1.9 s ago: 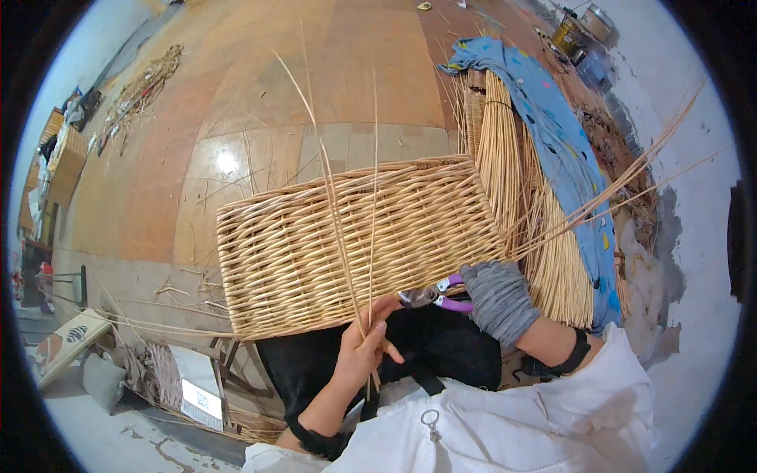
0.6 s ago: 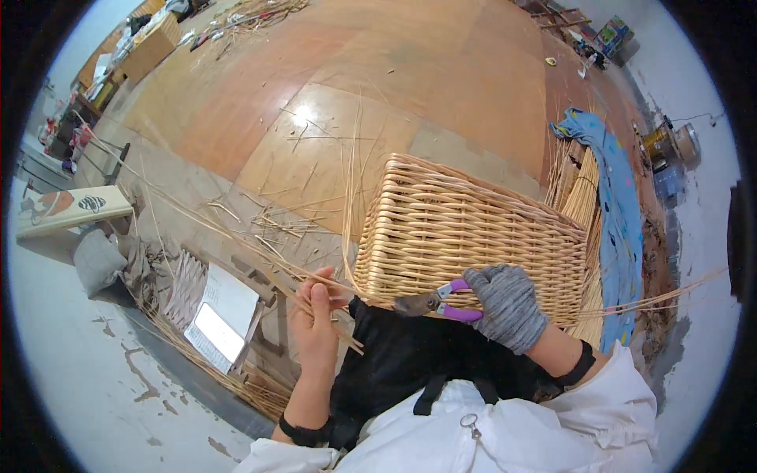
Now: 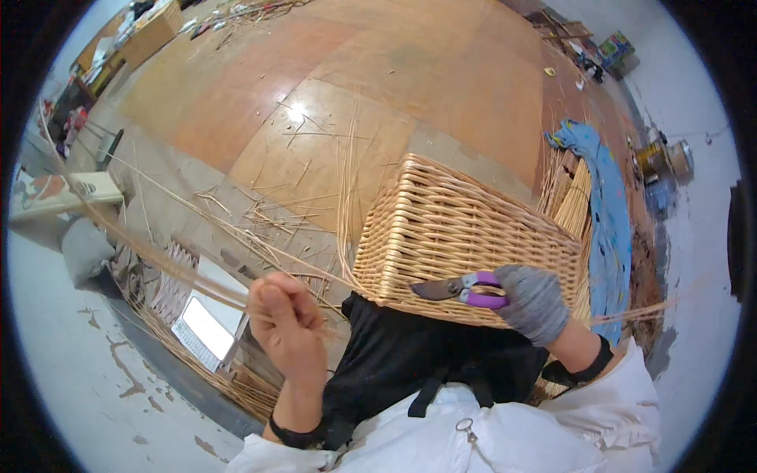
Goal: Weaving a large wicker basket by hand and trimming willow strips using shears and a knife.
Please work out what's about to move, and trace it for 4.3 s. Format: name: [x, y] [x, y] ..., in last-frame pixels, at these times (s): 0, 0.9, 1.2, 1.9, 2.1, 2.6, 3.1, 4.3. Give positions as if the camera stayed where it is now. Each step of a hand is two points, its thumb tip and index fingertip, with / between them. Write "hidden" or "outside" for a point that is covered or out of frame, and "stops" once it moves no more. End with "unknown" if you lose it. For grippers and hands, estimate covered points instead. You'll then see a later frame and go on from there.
rectangular wicker basket: [464, 246] [464, 246] [448, 241] [457, 227] [497, 173] [553, 137] [497, 234] [510, 237]
purple-handled pruning shears: [461, 289] [465, 297] [515, 271] [576, 343] [572, 327] [628, 218] [581, 255] [607, 329]
small bunch of long thin willow strips: [166, 263] [248, 151] [98, 398] hidden hidden hidden hidden hidden
bunch of thick willow offcuts: hidden hidden hidden hidden hidden hidden [534, 352] [529, 330]
left hand: [289, 282]/[306, 288] [302, 270]/[318, 270] [171, 409]/[185, 412] [484, 286]/[487, 269] [506, 232]/[512, 201] [521, 338]/[518, 312] [549, 350]/[541, 350] [536, 342]/[516, 359]
right hand: [493, 300]/[492, 272] [472, 280]/[470, 269] [519, 282]/[518, 257] [566, 350]/[553, 353] [582, 320]/[570, 324] [613, 209]/[605, 183] [558, 284]/[558, 265] [597, 337]/[602, 330]

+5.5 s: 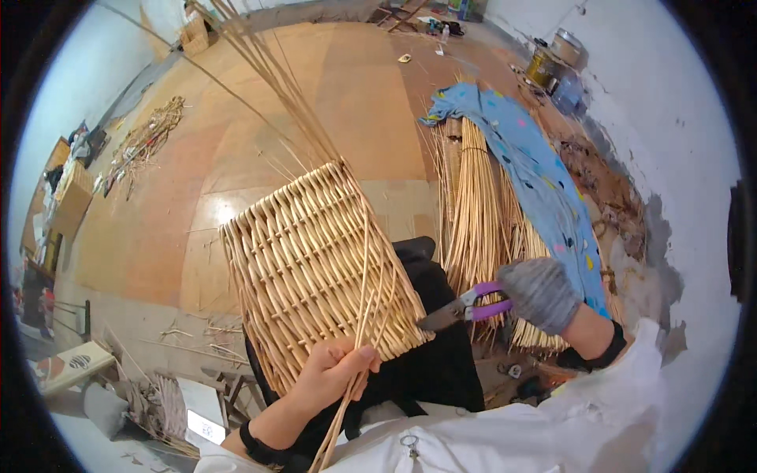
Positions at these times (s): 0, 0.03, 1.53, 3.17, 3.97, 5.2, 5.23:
rectangular wicker basket: [322, 278] [314, 281] [341, 253] [331, 265] [329, 264] [322, 264] [322, 264]
purple-handled pruning shears: [466, 307] [463, 301] [399, 188] [385, 332] [420, 355] [428, 356] [427, 356]
bunch of thick willow offcuts: [358, 349] [353, 350] [250, 256] [333, 348] [355, 347] [357, 339] [357, 339]
left hand: [363, 347]/[368, 370] [363, 346]/[368, 370] [272, 293]/[297, 310] [345, 367]/[349, 386] [369, 364]/[370, 372] [372, 370]/[371, 382] [372, 371]/[371, 382]
right hand: [490, 300]/[494, 285] [494, 297]/[496, 279] [427, 170]/[431, 148] [405, 335]/[412, 322] [434, 380]/[436, 358] [442, 373]/[445, 357] [440, 372]/[444, 356]

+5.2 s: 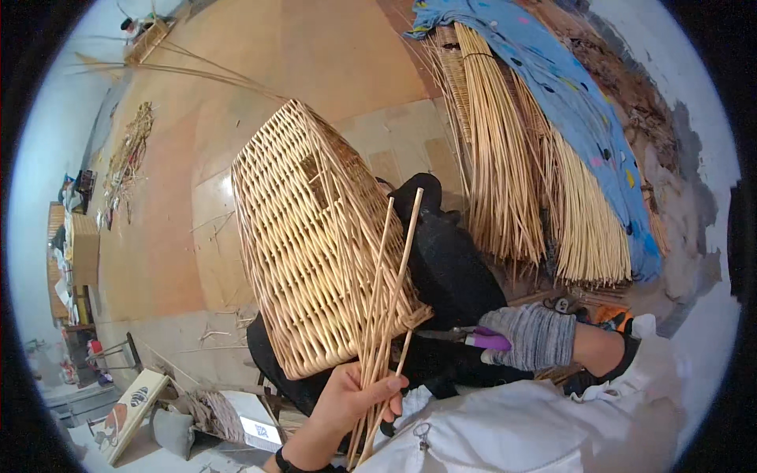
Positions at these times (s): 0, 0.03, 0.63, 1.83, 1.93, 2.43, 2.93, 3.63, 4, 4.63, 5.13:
rectangular wicker basket: [325, 239] [326, 239] [322, 241] [326, 232] [326, 232] [326, 232] [326, 232] [326, 232] [326, 232] [319, 216] [293, 202]
purple-handled pruning shears: [468, 337] [467, 337] [500, 302] [415, 235] [414, 222] [408, 219] [394, 196] [372, 134] [345, 109] [340, 141] [480, 183]
bunch of thick willow offcuts: [378, 337] [379, 337] [365, 333] [305, 312] [306, 306] [298, 307] [279, 297] [210, 256] [175, 231] [112, 174] [240, 370]
left hand: [399, 377]/[401, 385] [400, 378]/[401, 386] [384, 381]/[397, 371] [306, 333]/[320, 348] [303, 328]/[311, 349] [299, 332]/[306, 352] [275, 320]/[300, 329] [205, 293]/[218, 303] [168, 278]/[187, 270] [159, 218]/[155, 206] outside/[356, 457]
right hand: [485, 360]/[490, 334] [483, 359]/[488, 333] [483, 348]/[491, 323] [446, 217]/[442, 201] [438, 194]/[440, 179] [435, 201]/[437, 190] [424, 184]/[419, 169] [394, 126]/[389, 118] [359, 103]/[356, 90] [319, 159]/[320, 166] [414, 304]/[404, 291]

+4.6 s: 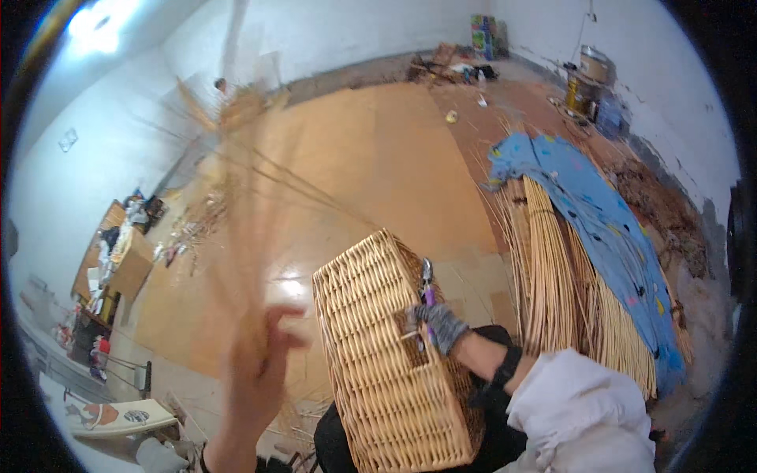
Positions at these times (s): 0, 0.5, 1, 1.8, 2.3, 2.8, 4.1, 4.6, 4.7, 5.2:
rectangular wicker basket: [394, 352] [378, 337] [399, 405] [389, 403] [386, 396] [381, 405] stops
purple-handled pruning shears: [427, 293] [536, 343] [636, 384] [485, 465] [490, 465] [515, 456] [487, 462] outside outside [493, 471]
bunch of thick willow offcuts: [248, 272] [332, 463] outside [418, 472] [429, 468] [428, 454] [423, 464] [432, 464] [435, 464] [450, 466]
left hand: [291, 332]/[285, 319] outside outside outside outside outside outside outside outside outside
right hand: [406, 305]/[405, 311] [463, 437]/[457, 426] [562, 404]/[570, 396] outside/[501, 461] outside/[516, 462] [522, 472]/[528, 452] outside/[505, 455] outside outside/[522, 472] outside/[519, 463]

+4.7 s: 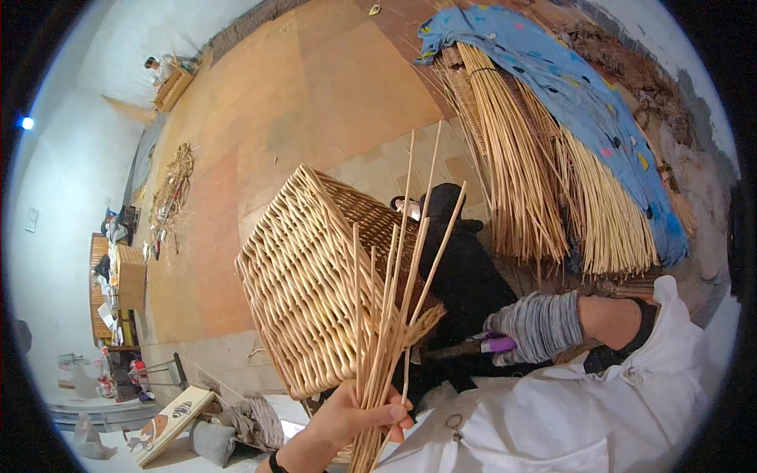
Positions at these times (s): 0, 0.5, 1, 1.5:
rectangular wicker basket: [331, 280] [340, 278] [334, 276] [312, 282]
purple-handled pruning shears: [480, 345] [463, 338] [488, 301] [424, 283]
bunch of thick willow offcuts: [383, 331] [400, 332] [353, 321] [344, 322]
left hand: [401, 405]/[402, 404] [420, 405]/[416, 407] [357, 421]/[376, 405] [342, 379]/[375, 385]
right hand: [496, 364]/[502, 339] [487, 349]/[493, 326] [520, 332]/[513, 292] [453, 260]/[445, 229]

